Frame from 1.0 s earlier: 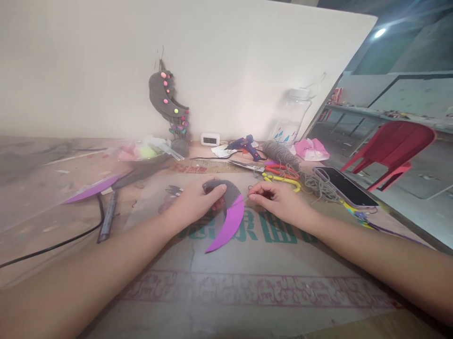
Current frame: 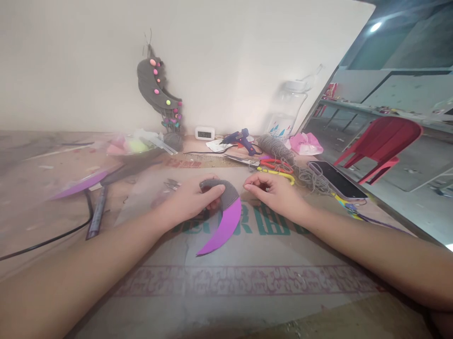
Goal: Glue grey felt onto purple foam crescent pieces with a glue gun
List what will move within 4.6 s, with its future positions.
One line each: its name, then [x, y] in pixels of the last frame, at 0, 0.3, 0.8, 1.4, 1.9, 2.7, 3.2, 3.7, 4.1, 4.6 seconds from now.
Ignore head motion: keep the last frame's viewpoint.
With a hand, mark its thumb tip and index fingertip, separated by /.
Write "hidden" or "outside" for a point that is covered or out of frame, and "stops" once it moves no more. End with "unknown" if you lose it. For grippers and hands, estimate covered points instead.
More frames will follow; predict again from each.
purple foam crescent partly wrapped in grey: [232, 204] [233, 204] [228, 182] [238, 183] [237, 194] [235, 196] [237, 194] [237, 188] [247, 169] [228, 186]
left hand: [224, 187]/[218, 198] [224, 187]/[218, 198] [217, 167]/[213, 178] [222, 178]/[215, 192] [224, 182]/[220, 194] [225, 184]/[219, 197] [224, 182]/[221, 195] [221, 178]/[218, 188] [212, 168]/[208, 171] [217, 173]/[211, 190]
right hand: [247, 186]/[246, 190] [249, 185]/[245, 182] [241, 186]/[243, 195] [243, 175]/[248, 183] [242, 183]/[238, 175] [239, 184]/[238, 189] [244, 175]/[245, 182] [248, 176]/[248, 184] [253, 175]/[260, 180] [242, 206]/[244, 198]

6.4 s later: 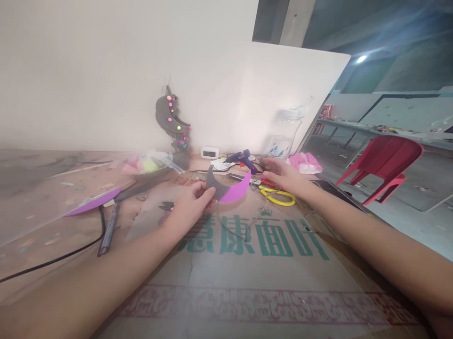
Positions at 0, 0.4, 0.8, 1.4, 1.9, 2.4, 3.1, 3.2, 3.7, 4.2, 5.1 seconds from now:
dark blue glue gun: [242, 157] [242, 158] [247, 150] [268, 194] [258, 206] [258, 208] [255, 208] [255, 208] [256, 207] [258, 204] [261, 200]
right hand: [262, 173]/[261, 161] [244, 166]/[244, 161] [247, 159]/[249, 155] [256, 201]/[259, 199] [249, 217]/[256, 213] [249, 215]/[258, 213] [247, 214]/[259, 214] [247, 214]/[259, 214] [247, 215]/[252, 211] [249, 212]/[258, 209] [253, 206]/[254, 193]

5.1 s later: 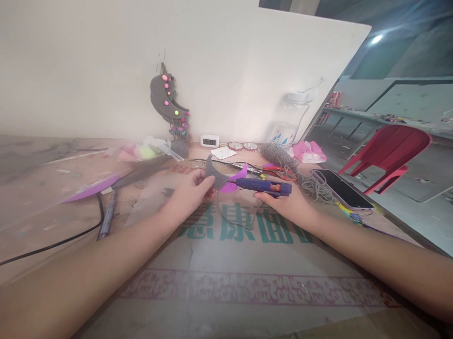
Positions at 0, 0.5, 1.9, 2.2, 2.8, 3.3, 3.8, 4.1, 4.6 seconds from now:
purple foam crescent partly wrapped in grey: [226, 183] [226, 184] [226, 182] [226, 181] [222, 175] [229, 186] [237, 196] stops
dark blue glue gun: [265, 186] [266, 184] [242, 144] stops
left hand: [217, 177]/[212, 184] [217, 178]/[212, 186] [218, 177]/[214, 184] [217, 176]/[213, 183] [215, 173]/[212, 178] [220, 183]/[218, 168] [233, 202]/[230, 193] [234, 202]/[228, 195] [232, 199]/[227, 198]
right hand: [254, 194]/[256, 182] [254, 191]/[258, 183] [242, 151]/[243, 151] unknown

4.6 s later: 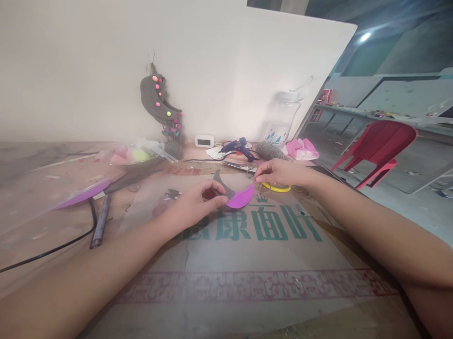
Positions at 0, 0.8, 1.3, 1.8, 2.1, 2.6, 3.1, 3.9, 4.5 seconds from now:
purple foam crescent partly wrapped in grey: [234, 197] [233, 195] [230, 192] [231, 198] [231, 197] [228, 184] [231, 182] [230, 184] [234, 178]
left hand: [227, 199]/[222, 198] [218, 186]/[219, 190] [213, 183]/[214, 165] [215, 185]/[217, 171] [214, 184]/[217, 170] [211, 179]/[212, 177] [220, 191]/[218, 180] [220, 188]/[213, 161] [216, 181]/[217, 187]
right hand: [258, 181]/[258, 183] [250, 174]/[243, 170] [240, 180]/[232, 175] [236, 189]/[238, 192] [238, 187]/[237, 185] [237, 185]/[243, 197] [237, 186]/[240, 201] [234, 190]/[237, 202] [236, 181]/[242, 200]

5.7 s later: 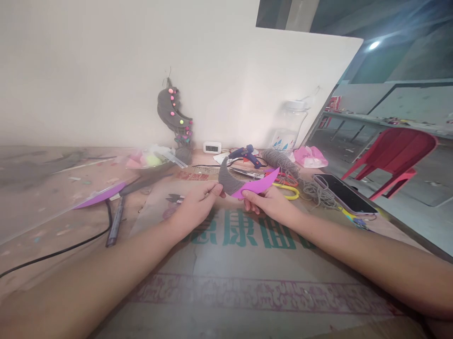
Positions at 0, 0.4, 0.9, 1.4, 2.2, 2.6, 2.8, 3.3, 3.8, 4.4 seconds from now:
purple foam crescent partly wrapped in grey: [241, 189] [240, 190] [240, 190] [240, 189] [241, 191] [240, 194] [240, 195] [240, 196] [240, 194] [223, 198]
left hand: [222, 186]/[222, 199] [228, 192]/[221, 202] [232, 197]/[225, 200] [224, 188]/[220, 196] [232, 198]/[228, 200] [230, 194]/[225, 202] [230, 195]/[223, 206] [231, 195]/[223, 207] [227, 189]/[222, 203] [221, 185]/[209, 198]
right hand: [242, 192]/[248, 207] [241, 193]/[248, 208] [241, 195]/[247, 207] [241, 195]/[247, 207] [240, 196]/[246, 208] [242, 194]/[247, 206] [243, 192]/[246, 205] [245, 190]/[248, 199] [240, 196]/[246, 208] [247, 205]/[236, 201]

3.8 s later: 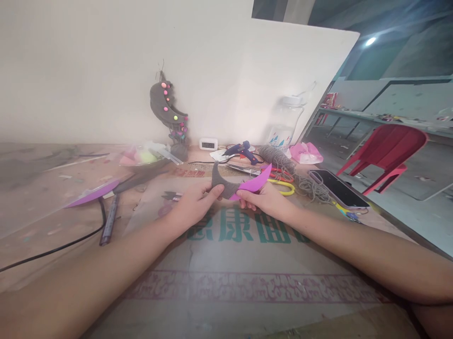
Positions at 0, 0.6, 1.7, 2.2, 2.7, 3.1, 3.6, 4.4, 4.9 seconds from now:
purple foam crescent partly wrapped in grey: [236, 190] [220, 194] [224, 190] [227, 197] [226, 193] [225, 192] [221, 187] stops
dark blue glue gun: [241, 149] [241, 149] [241, 149] [241, 149] [241, 149] [240, 148] [261, 160] [255, 196] [252, 197]
left hand: [222, 185]/[219, 199] [217, 181]/[205, 195] [220, 180]/[216, 189] [221, 183]/[218, 195] [220, 182]/[219, 193] [218, 181]/[214, 196] [213, 177]/[212, 190] [213, 178]/[211, 194] unknown
right hand: [236, 192]/[242, 204] [243, 201]/[232, 197] [234, 185]/[231, 189] [228, 195]/[235, 204] unknown

